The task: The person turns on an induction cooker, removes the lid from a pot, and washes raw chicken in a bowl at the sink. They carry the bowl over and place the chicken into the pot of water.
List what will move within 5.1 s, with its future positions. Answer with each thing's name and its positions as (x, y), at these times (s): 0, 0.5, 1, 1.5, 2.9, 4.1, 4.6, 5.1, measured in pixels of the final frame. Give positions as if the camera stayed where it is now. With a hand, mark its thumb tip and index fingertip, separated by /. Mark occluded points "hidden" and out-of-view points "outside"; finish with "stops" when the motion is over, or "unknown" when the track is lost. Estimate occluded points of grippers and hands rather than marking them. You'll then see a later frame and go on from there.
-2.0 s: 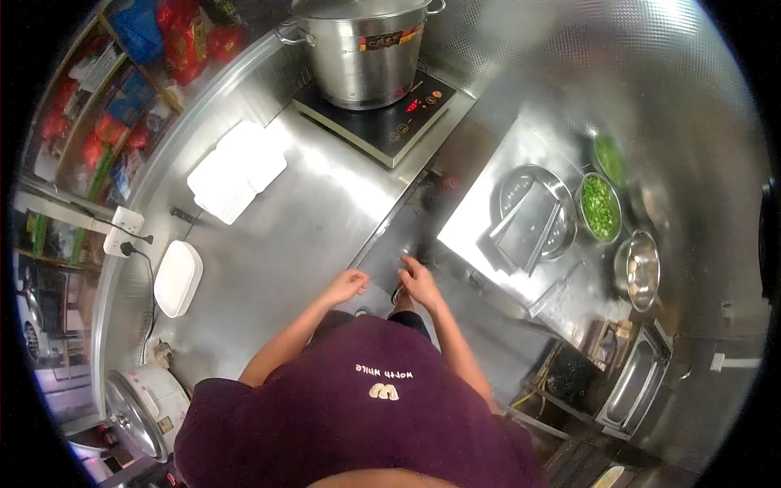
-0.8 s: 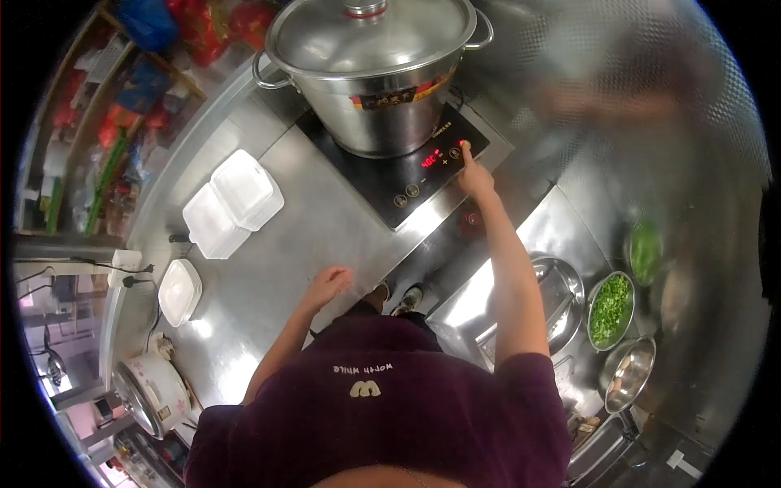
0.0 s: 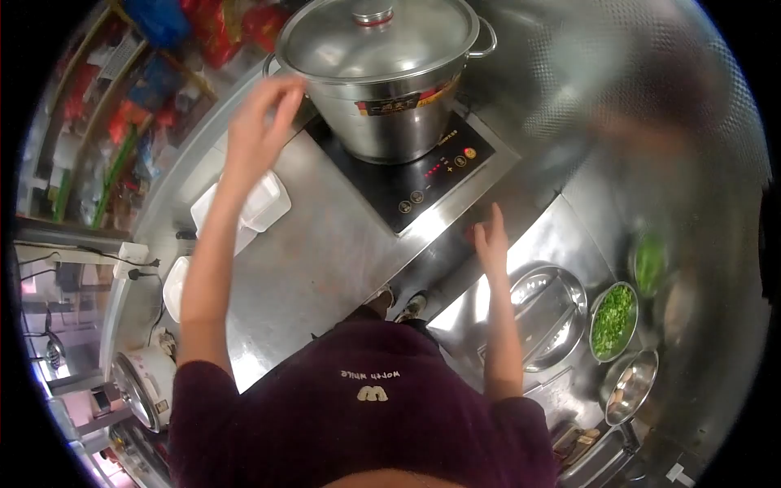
off-white cloth: (162, 338) (162, 338) (162, 338) (162, 338) (166, 349) (202, 359) (352, 21) (345, 20)
left hand: (299, 94)/(302, 84) (390, 7)/outside (296, 218)/(302, 217) (243, 307)/(251, 302) (177, 357)/(182, 356) (219, 342)/(212, 319) (236, 304)/(232, 289) (229, 321)/(219, 308)
right hand: (480, 228)/(495, 206) (501, 270)/(516, 251) (492, 269)/(503, 248) (387, 273)/(382, 255) (240, 367)/(240, 352) (231, 343)/(230, 312) (355, 14)/outside (339, 24)/(353, 3)

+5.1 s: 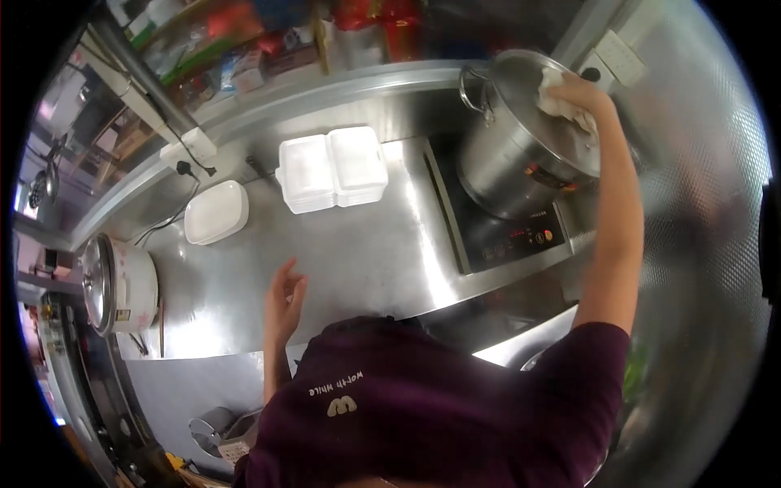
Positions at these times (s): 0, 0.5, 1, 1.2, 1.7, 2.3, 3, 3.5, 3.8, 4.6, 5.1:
steel pot lid: (549, 110) (547, 108) (665, 202) (621, 332) (536, 404) (546, 384) (547, 375) stops
off-white cloth: (559, 98) (560, 98) (685, 193) (646, 336) (540, 403) (550, 387) (557, 392) stops
left hand: (303, 281)/(295, 261) (286, 285)/(282, 271) (283, 272)/(284, 259) (314, 265)/(318, 254) (381, 298)/(384, 287) (437, 281)/(438, 271) (436, 257)/(436, 241) (392, 262)/(375, 227) stops
right hand: (549, 96)/(555, 81) (549, 89)/(562, 78) (683, 167)/(684, 149) (646, 331)/(659, 310) (540, 406)/(557, 401) (546, 389)/(565, 385) (576, 337)/(590, 318) (538, 259)/(544, 235) (537, 262)/(548, 235) (532, 263)/(537, 237) (534, 264)/(545, 237)

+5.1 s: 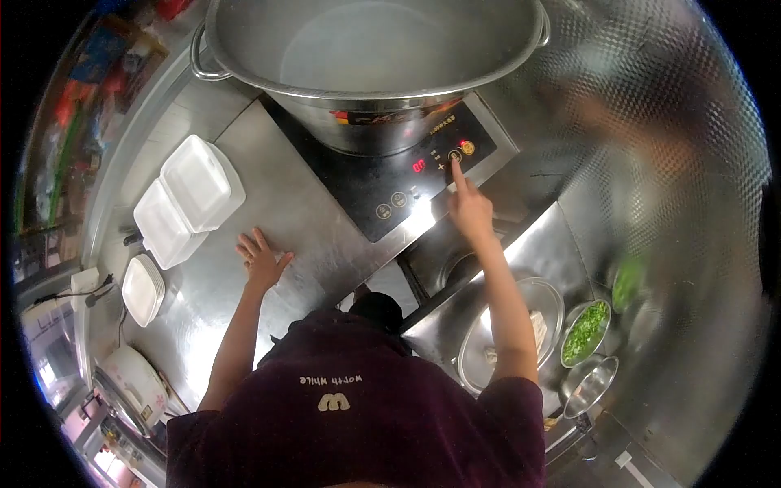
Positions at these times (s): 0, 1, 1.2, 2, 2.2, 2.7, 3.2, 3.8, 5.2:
left hand: (291, 256)/(254, 230) (291, 257)/(254, 230) (290, 256)/(253, 231) (290, 258)/(251, 227) (288, 258)/(252, 231) (255, 393)/(264, 386) (237, 448)/(239, 440) (266, 444)/(267, 442) (176, 442)/(183, 444)
right hand: (456, 199)/(458, 161) (455, 205)/(455, 167) (451, 206)/(450, 169) (410, 209)/(404, 187) (325, 237)/(312, 217) (207, 378)/(203, 376) (212, 442)/(210, 442) (190, 452)/(190, 451) (121, 421)/(121, 417)

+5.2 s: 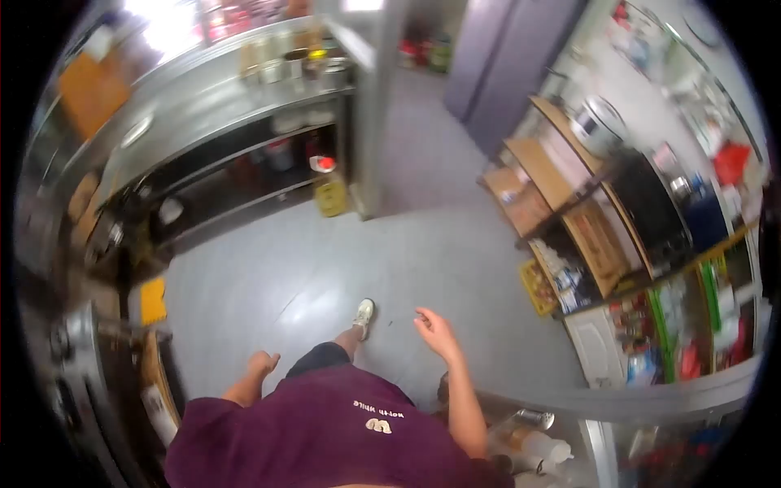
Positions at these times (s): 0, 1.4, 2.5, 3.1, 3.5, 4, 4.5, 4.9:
left hand: (279, 354)/(267, 357) (586, 295)/(585, 294) (628, 417)/(628, 415) (618, 481)/(617, 481) (625, 476)/(626, 474) outside outside unknown
right hand: (418, 322)/(419, 312) (569, 394)/(567, 396) (589, 480)/(586, 480) outside outside outside unknown

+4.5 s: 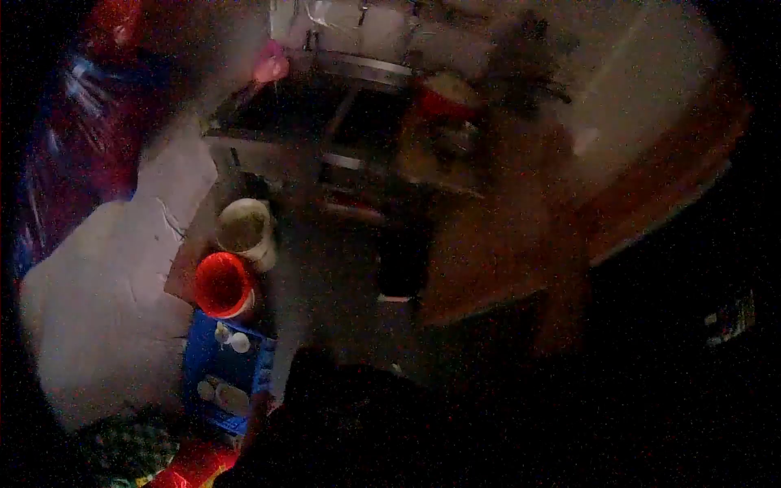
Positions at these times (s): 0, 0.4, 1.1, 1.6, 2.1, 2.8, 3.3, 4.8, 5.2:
beige plastic bowl: hidden outside outside (505, 22) (391, 126) (386, 135) (391, 132) (388, 139) (388, 139)
raw chicken leg: hidden hidden hidden hidden (392, 160) (392, 160) (392, 160) (392, 161) (411, 153)
left hand: (277, 370)/(277, 375) (229, 337)/(234, 341) (270, 192)/(273, 195) (270, 127)/(273, 131) (350, 112)/(357, 124) (348, 120)/(348, 120) (351, 121)/(350, 121) (399, 143)/(401, 137) (414, 130)/(420, 125)
right hand: (506, 285)/(513, 275) (566, 123)/(567, 127) (553, 8)/(546, 21) (566, 91)/(570, 98) (419, 192)/(430, 196) (405, 169)/(408, 170) (432, 136)/(428, 141) (411, 130)/(411, 131) (422, 134)/(414, 139)

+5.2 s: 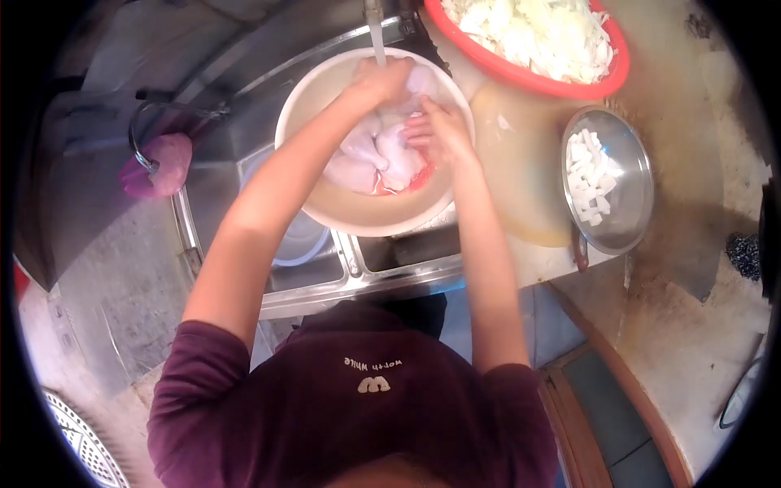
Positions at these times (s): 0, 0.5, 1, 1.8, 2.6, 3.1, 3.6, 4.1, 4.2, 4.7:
raw chicken leg: (415, 85) (368, 79) (364, 75) (419, 104) (391, 101) (363, 72) (370, 76) (391, 61) (397, 60) (435, 109)
left hand: (403, 94)/(405, 69) (366, 118)/(351, 97) (367, 75)/(366, 73) (411, 47)/(424, 63) (358, 61)/(375, 68) (379, 87)/(384, 88) (366, 87)/(376, 96) (394, 62)/(389, 55) (397, 58)/(393, 52) (394, 46)/(402, 48)
right hand: (423, 97)/(415, 108) (359, 57)/(360, 51) (360, 48)/(359, 45) (450, 61)/(426, 61) (407, 53)/(388, 61) (351, 72)/(348, 50) (360, 47)/(351, 51) (401, 67)/(401, 58) (407, 68)/(407, 60) (453, 106)/(449, 98)

